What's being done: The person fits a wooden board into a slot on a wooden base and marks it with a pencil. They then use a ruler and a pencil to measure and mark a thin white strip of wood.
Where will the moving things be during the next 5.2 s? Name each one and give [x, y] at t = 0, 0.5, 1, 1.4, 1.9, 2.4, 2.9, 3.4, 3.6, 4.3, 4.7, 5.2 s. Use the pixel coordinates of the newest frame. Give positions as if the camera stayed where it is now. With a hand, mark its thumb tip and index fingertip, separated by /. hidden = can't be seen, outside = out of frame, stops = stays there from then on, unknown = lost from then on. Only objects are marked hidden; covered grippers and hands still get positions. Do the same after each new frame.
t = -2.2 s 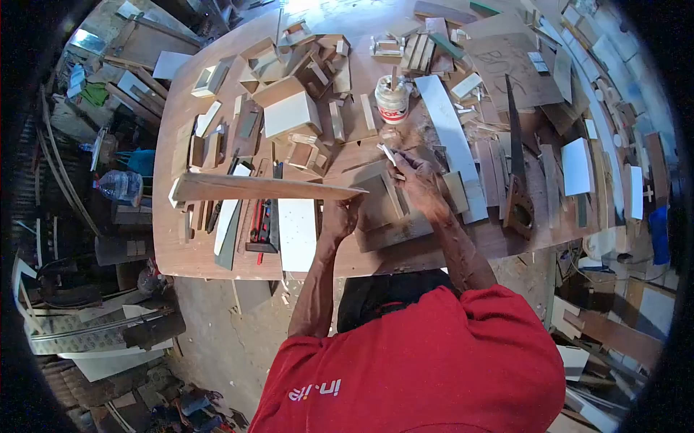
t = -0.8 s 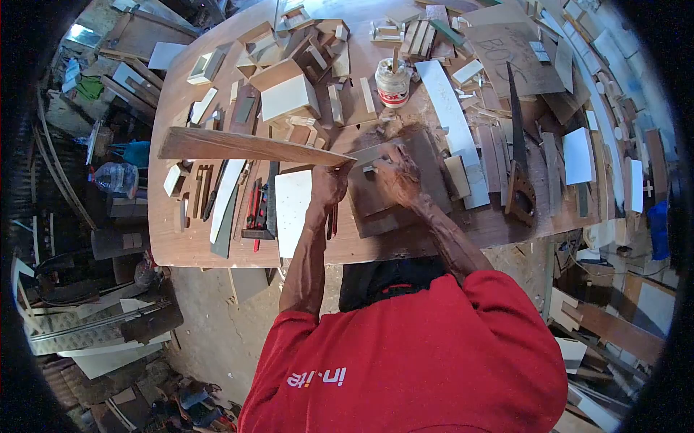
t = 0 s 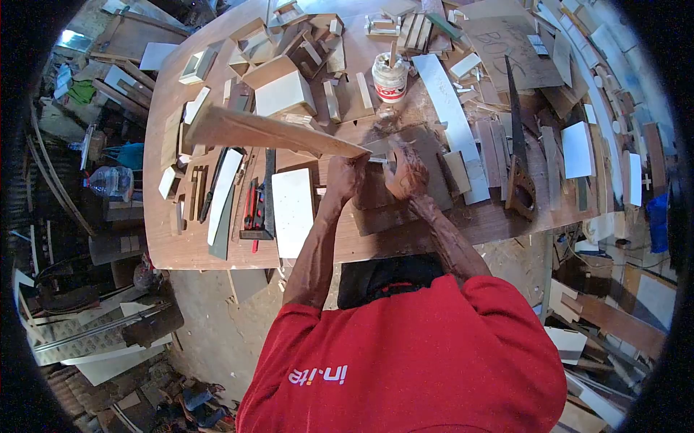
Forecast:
long wooden board: [280, 134] [313, 98] [327, 88] [324, 82] [324, 101] [320, 103] [347, 87] [360, 79] [363, 78] [372, 76] [370, 79] [363, 84]
left hand: [367, 160]/[367, 155] [375, 157]/[376, 154] [374, 159]/[381, 154] [371, 161]/[383, 156] [379, 160]/[382, 160] [381, 159]/[379, 160] [377, 159]/[377, 154] [371, 168]/[375, 158] [372, 170]/[366, 151] [375, 166]/[367, 159] [374, 166]/[366, 156] [376, 166]/[365, 142]
right hand: [387, 164]/[393, 139] [385, 165]/[393, 139] [381, 163]/[395, 141] [385, 163]/[395, 142] [385, 166]/[395, 143] [386, 166]/[395, 142] [394, 157]/[394, 136] [386, 141]/[384, 135] [381, 141]/[379, 134] [379, 140]/[377, 133] [382, 142]/[381, 136] [384, 139]/[386, 136]

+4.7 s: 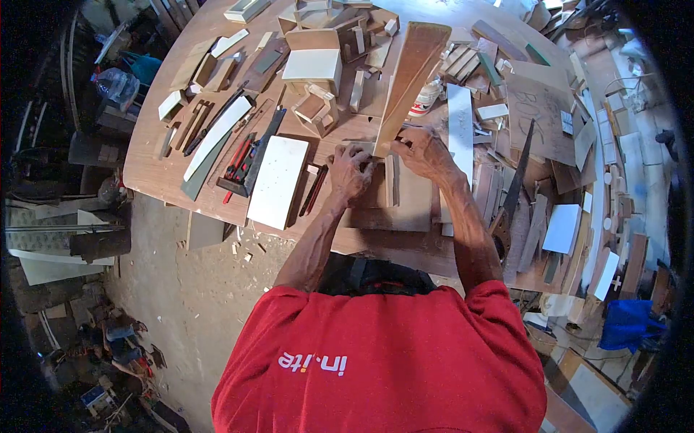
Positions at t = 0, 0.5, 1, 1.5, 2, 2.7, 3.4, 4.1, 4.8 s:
long wooden board: [407, 84] [397, 86] [397, 88] [392, 88] [400, 86] [413, 85] stops
left hand: [373, 165]/[369, 154] [374, 166]/[374, 140] [376, 161]/[371, 136] [377, 162]/[369, 136] [374, 163]/[360, 130] [372, 162]/[360, 130] [379, 159]/[364, 133] [375, 166]/[361, 131] [368, 168]/[353, 133]

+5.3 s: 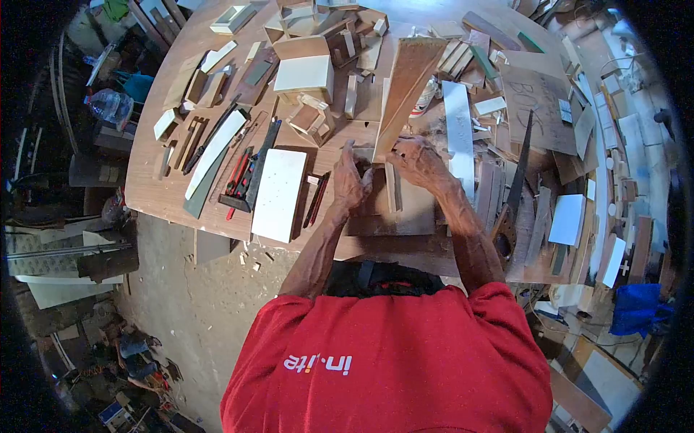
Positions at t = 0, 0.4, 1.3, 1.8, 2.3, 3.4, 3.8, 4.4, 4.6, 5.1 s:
long wooden board: [403, 95] [401, 96] [394, 94] [397, 92] [398, 91] [446, 88] [422, 86] [416, 80] [406, 84] [407, 85]
right hand: [387, 158]/[386, 151] [390, 156]/[388, 150] [389, 157]/[391, 155] [388, 157]/[392, 154] [388, 154]/[389, 151] [396, 144]/[396, 138] [391, 148]/[391, 146] stops

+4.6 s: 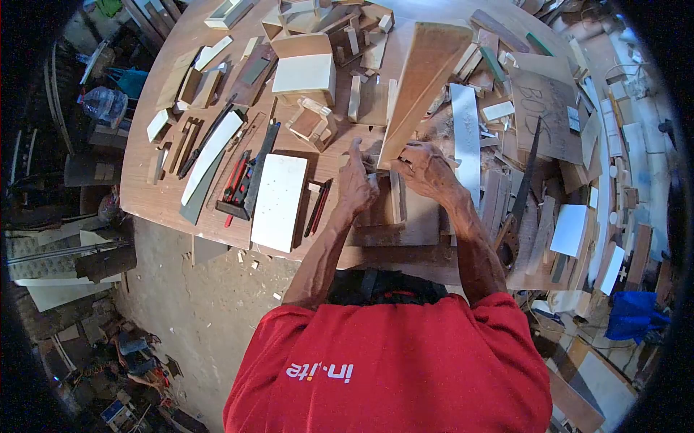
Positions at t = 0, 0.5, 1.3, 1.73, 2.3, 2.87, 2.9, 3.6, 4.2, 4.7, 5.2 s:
long wooden board: [418, 92] [418, 93] [417, 95] [421, 104] [422, 98] [425, 97] [426, 98] [430, 98] [424, 95] [421, 97] [416, 96]

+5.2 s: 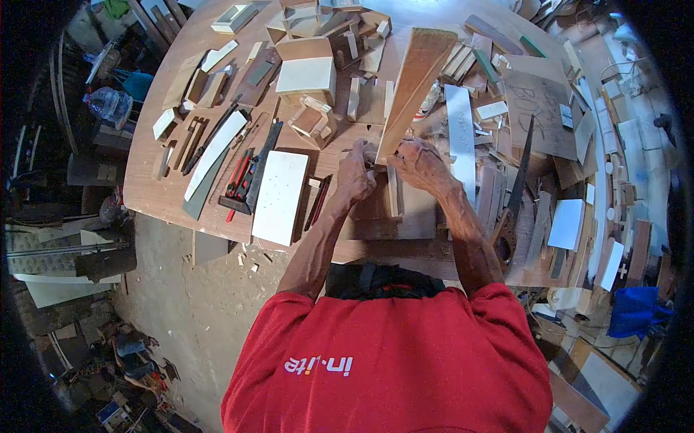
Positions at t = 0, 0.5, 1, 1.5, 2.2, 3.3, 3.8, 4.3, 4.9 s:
long wooden board: [410, 92] [413, 88] [422, 80] [450, 91] [470, 120] [496, 198] [498, 206] [493, 202] [484, 195]
small wooden base with raised edge: [382, 196] [382, 196] [382, 196] [382, 196] [374, 190] [389, 182] [400, 183] stops
left hand: [369, 171]/[363, 143] [370, 173]/[363, 145] [370, 171]/[362, 142] [371, 172]/[368, 143] [397, 217]/[400, 196] [395, 169]/[388, 152] [415, 168]/[417, 159] [414, 161]/[417, 159] [409, 146]/[407, 151]
right hand: [391, 161]/[395, 158] [381, 154]/[391, 142] [384, 149]/[396, 144] [393, 149]/[405, 144] [412, 151]/[419, 143] [480, 185]/[472, 183] [485, 192]/[477, 190] [480, 188]/[472, 187] [474, 185]/[470, 186]

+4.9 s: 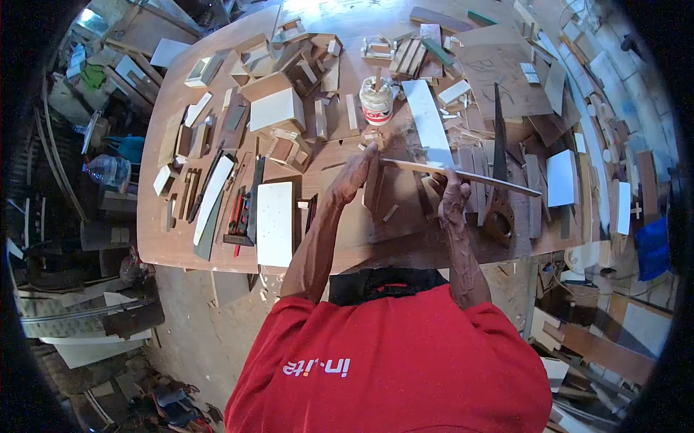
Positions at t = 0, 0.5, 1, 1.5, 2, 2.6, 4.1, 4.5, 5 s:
long wooden board: [462, 174] [461, 176] [463, 177] [462, 176] [463, 176] [463, 176] [461, 213] stops
left hand: [370, 148]/[375, 153] [373, 156]/[378, 150] [378, 152]/[380, 150] [378, 149]/[382, 159] [378, 151]/[382, 158] [378, 152]/[380, 161] [376, 150]/[380, 159] [384, 159]/[383, 151] [384, 175]/[373, 150]
right hand: [448, 167]/[446, 169] [447, 168]/[447, 170] [450, 167]/[447, 171] [450, 167]/[445, 169] [451, 167]/[443, 168] [450, 168]/[443, 170] [444, 211]/[445, 217] stops

